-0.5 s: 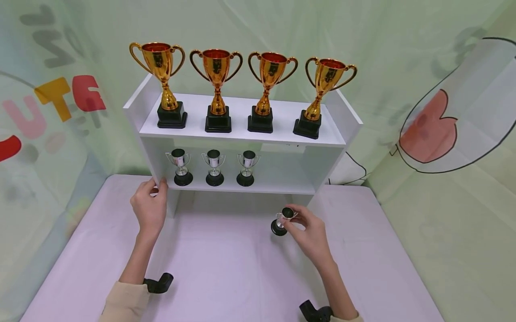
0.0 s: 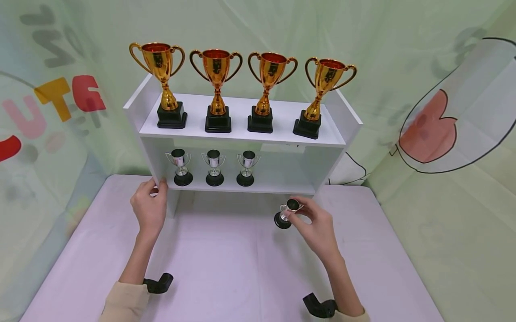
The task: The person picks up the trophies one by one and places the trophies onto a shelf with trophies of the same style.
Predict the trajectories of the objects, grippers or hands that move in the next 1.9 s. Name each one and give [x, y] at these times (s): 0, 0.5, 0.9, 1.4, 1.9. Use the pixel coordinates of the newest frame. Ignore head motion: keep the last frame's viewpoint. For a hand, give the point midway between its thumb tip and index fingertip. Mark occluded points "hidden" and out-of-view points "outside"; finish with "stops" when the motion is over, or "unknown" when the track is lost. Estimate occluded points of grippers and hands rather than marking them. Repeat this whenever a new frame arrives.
small silver trophy: [287, 213] [292, 203] [293, 192] [292, 183] [289, 174]
right hand: [299, 207] [305, 197] [306, 185] [305, 174] [302, 163]

